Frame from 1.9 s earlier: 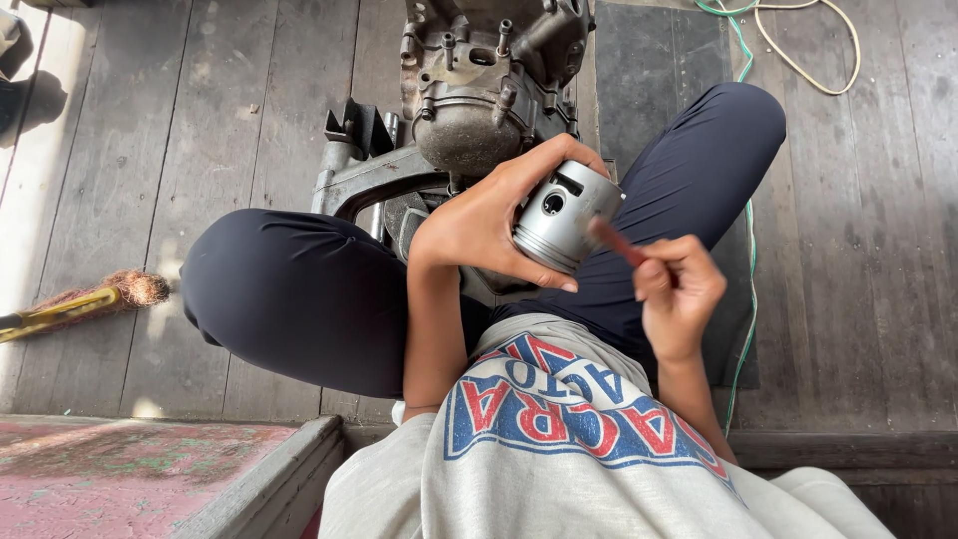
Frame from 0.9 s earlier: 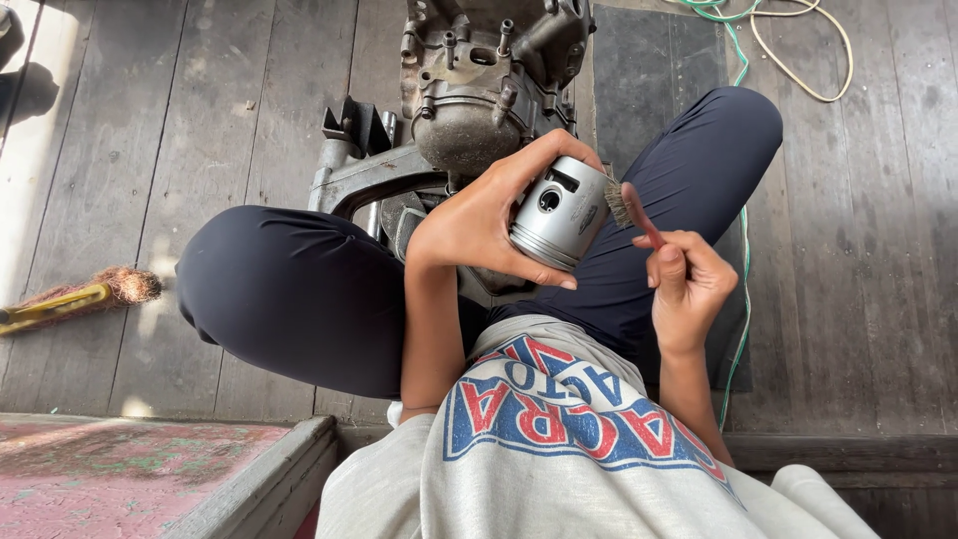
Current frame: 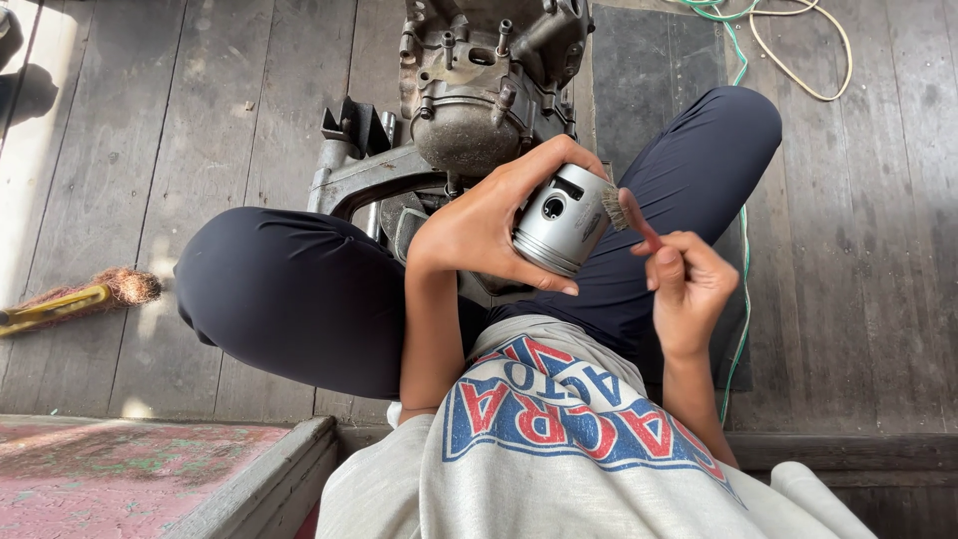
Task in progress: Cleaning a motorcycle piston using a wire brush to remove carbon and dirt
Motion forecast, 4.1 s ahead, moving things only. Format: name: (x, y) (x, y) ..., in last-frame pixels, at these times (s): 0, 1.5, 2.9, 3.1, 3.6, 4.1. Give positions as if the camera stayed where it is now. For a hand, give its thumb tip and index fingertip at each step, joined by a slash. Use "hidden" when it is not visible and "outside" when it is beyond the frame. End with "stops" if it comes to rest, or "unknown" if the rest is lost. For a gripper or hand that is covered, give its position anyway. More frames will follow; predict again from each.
silver motorcycle piston: (564, 220) (559, 235) (465, 259) (467, 269) (439, 276) (397, 277)
red-handled wire brush: (635, 217) (616, 259) (566, 277) (576, 278) (558, 276) (558, 261)
left hand: (570, 292)/(591, 180) (562, 308)/(596, 196) (461, 339)/(506, 234) (464, 344)/(510, 245) (431, 344)/(484, 254) (397, 352)/(420, 250)
right hand: (659, 251)/(644, 249) (625, 289)/(580, 298) (587, 291)/(564, 298) (594, 286)/(581, 305) (575, 282)/(563, 298) (575, 257)/(567, 283)

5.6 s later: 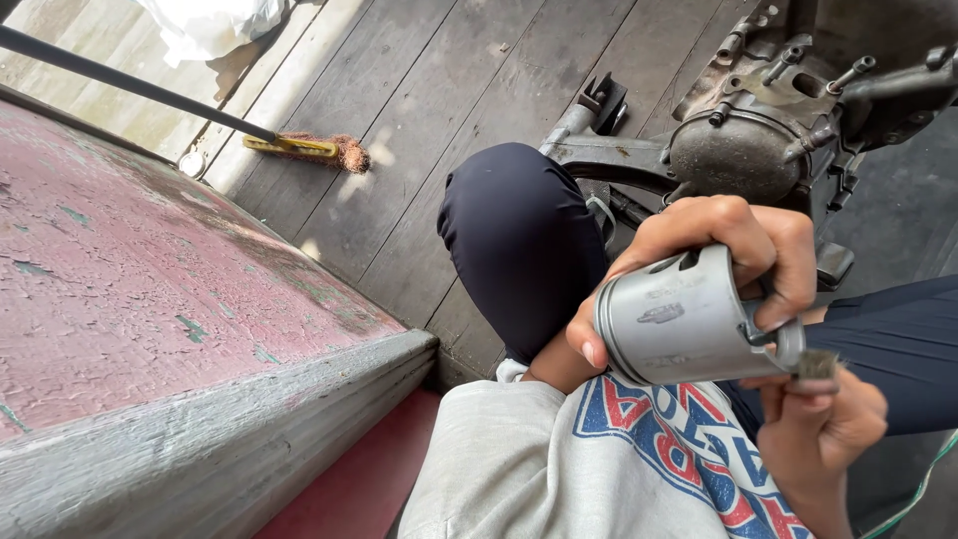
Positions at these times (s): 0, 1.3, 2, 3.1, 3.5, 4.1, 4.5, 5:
silver motorcycle piston: (686, 319) (684, 302) (759, 298) (825, 341) (812, 343) (833, 332) (820, 323) (814, 320)
red-handled wire brush: (813, 380) (782, 363) (727, 376) (773, 413) (735, 408) (856, 377) (774, 385) (750, 393)
left hand: (608, 362)/(741, 289) (595, 314)/(751, 286) (668, 316)/(822, 264) (770, 418)/(887, 333) (760, 420)/(874, 336) (797, 408)/(893, 314) (786, 405)/(882, 307) (770, 399)/(881, 306)
right hand: (818, 382)/(761, 377) (771, 374)/(727, 391) (701, 366)/(706, 392) (778, 376)/(767, 370) (784, 394)/(741, 394) (874, 371)/(831, 366) (762, 371)/(748, 372) (739, 379)/(719, 393)

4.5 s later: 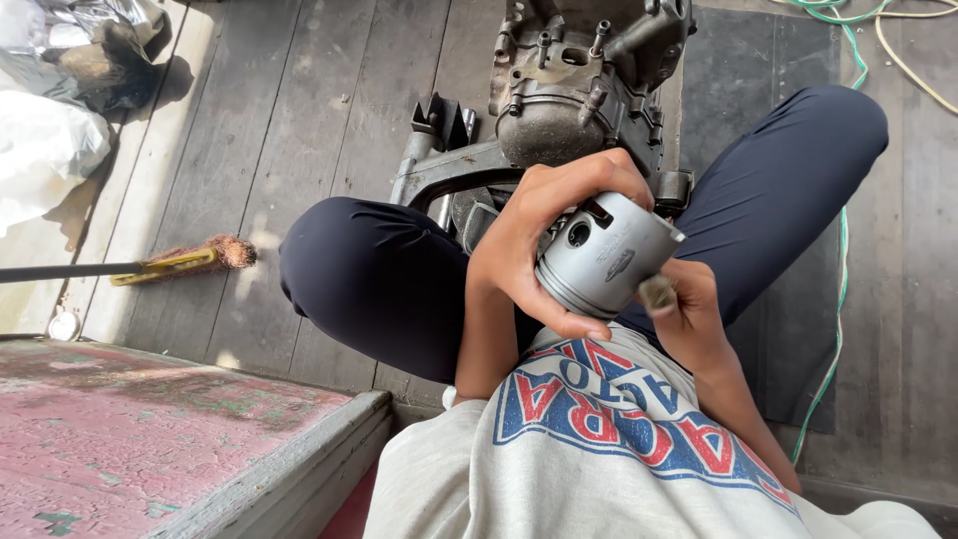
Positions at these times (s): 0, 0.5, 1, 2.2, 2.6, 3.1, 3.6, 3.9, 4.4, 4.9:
silver motorcycle piston: (605, 256) (596, 256) (590, 245) (581, 236) (581, 231) (564, 231) (570, 219) (564, 224) (548, 198) (561, 201)
red-handled wire brush: (659, 301) (647, 316) (690, 254) (637, 281) (620, 290) (604, 291) (660, 232) (610, 285) (648, 215) (631, 245)
left hand: (610, 338)/(641, 222) (594, 340)/(637, 223) (587, 326)/(625, 204) (564, 310)/(607, 189) (568, 307)/(613, 184) (541, 302)/(597, 180) (561, 294)/(592, 170) (554, 298)/(599, 179) (524, 265)/(562, 141) (531, 262)/(593, 137)
right hand: (644, 294)/(636, 299) (632, 308)/(625, 326) (674, 281)/(653, 267) (655, 293)/(627, 315) (650, 298)/(629, 299) (616, 306)/(613, 328) (655, 274)/(625, 300) (621, 299)/(612, 323) (648, 262)/(620, 285) (647, 272)/(615, 296)

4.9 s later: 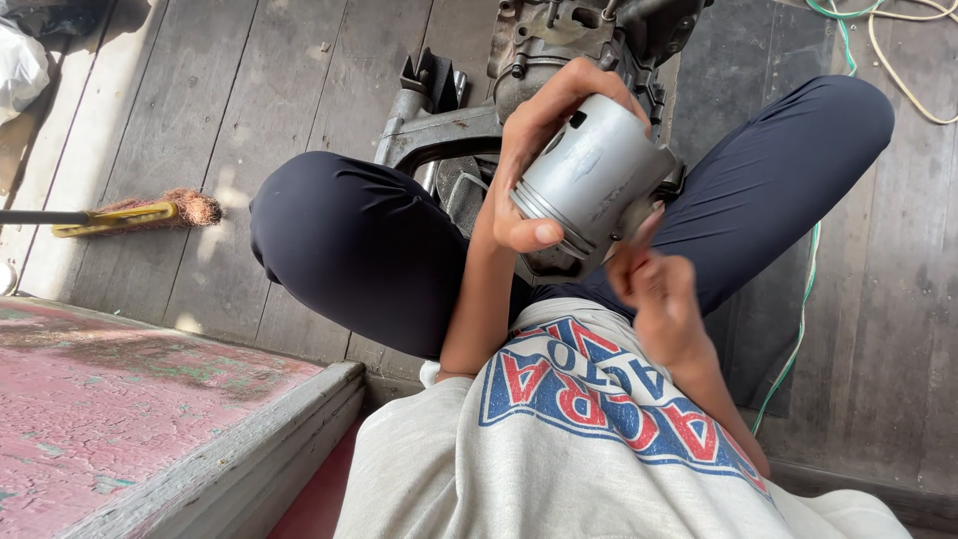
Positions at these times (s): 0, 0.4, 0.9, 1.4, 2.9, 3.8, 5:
red-handled wire brush: (644, 232) (649, 221) (606, 257) (615, 240) (684, 218) (606, 256) (606, 263)
left hand: (553, 241)/(631, 111) (499, 209)/(599, 121) (526, 189)/(628, 132) (515, 187)/(623, 132) (550, 184)/(639, 145) (539, 177)/(640, 127) (544, 191)/(627, 142)
right hand: (660, 261)/(620, 283) (668, 249)/(634, 281) (634, 273)/(613, 299) (630, 273)/(596, 287) (673, 247)/(629, 265) (617, 275)/(587, 297) (620, 275)/(592, 303)

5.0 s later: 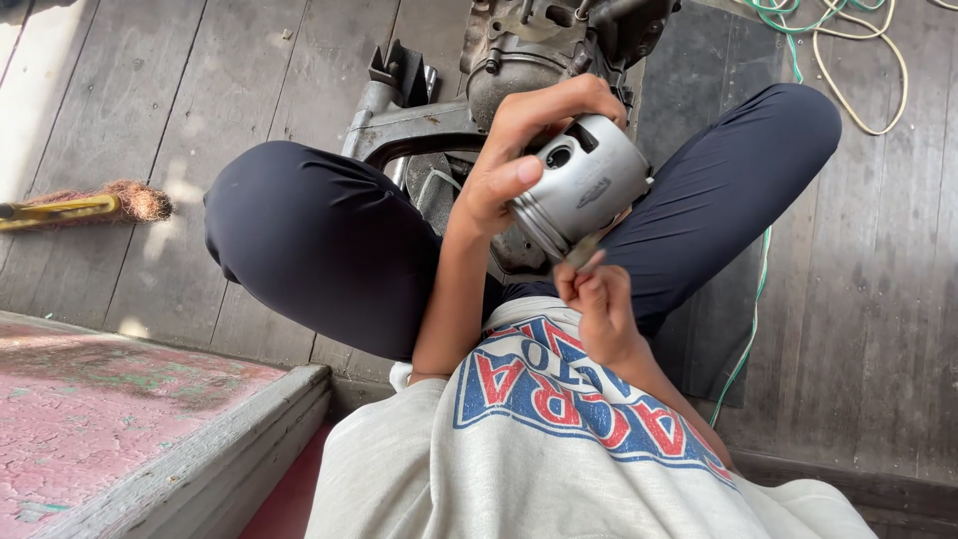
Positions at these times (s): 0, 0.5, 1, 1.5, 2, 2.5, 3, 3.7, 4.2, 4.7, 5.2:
silver motorcycle piston: (579, 184) (579, 191) (560, 182) (564, 185) (561, 186) (570, 187) (568, 195) (586, 189) (596, 193) (588, 191) (578, 192)
red-handled wire brush: (587, 260) (600, 255) (631, 219) (593, 248) (629, 222) (653, 208) (626, 237) (673, 200) (695, 197) (641, 231) (581, 270)
left hand: (537, 184)/(617, 139) (535, 188)/(617, 151) (495, 178)/(602, 136) (503, 178)/(600, 138) (499, 181)/(598, 140) (513, 180)/(604, 143) (509, 185)/(605, 149) (536, 192)/(615, 129) (560, 200)/(627, 138) (550, 196)/(619, 143) (539, 194)/(616, 147)
right hand: (601, 272)/(572, 300) (598, 275)/(577, 299) (622, 258)/(581, 276) (605, 267)/(575, 264) (623, 260)/(592, 275) (651, 244)/(619, 263) (645, 258)/(608, 273) (660, 240)/(616, 253) (681, 241)/(638, 263) (644, 255)/(611, 276) (602, 279)/(584, 299)

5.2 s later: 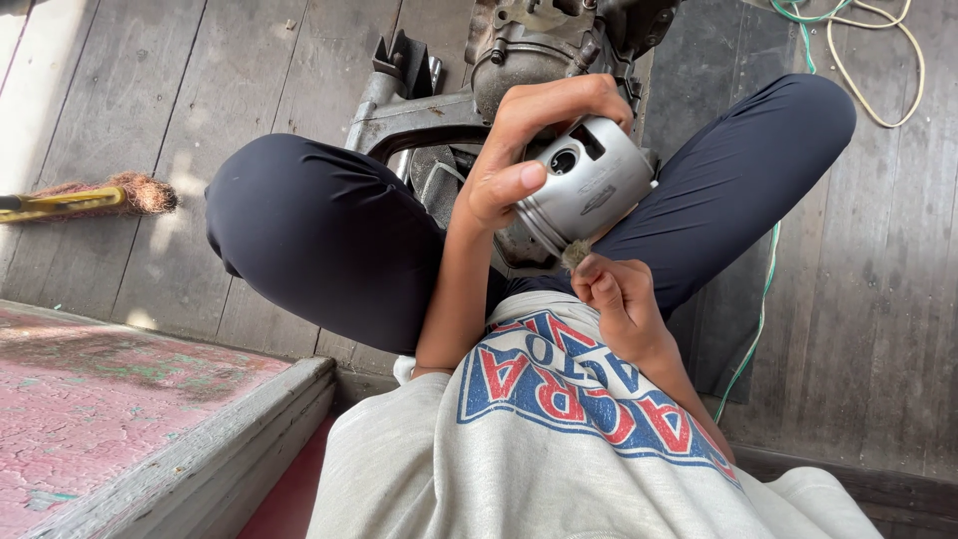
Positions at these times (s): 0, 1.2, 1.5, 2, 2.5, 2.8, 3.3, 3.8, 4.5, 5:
red-handled wire brush: (584, 265) (604, 254) (666, 208) (621, 245) (603, 261) (581, 275) (601, 262) (673, 217) (596, 257) (673, 214)
right hand: (605, 274)/(586, 295) (623, 271)/(586, 279) (656, 241)/(619, 264) (634, 256)/(594, 267) (612, 274)/(590, 293) (611, 274)/(589, 298) (600, 279)/(591, 300) (646, 255)/(606, 277) (604, 270)/(585, 291) (653, 250)/(612, 269)

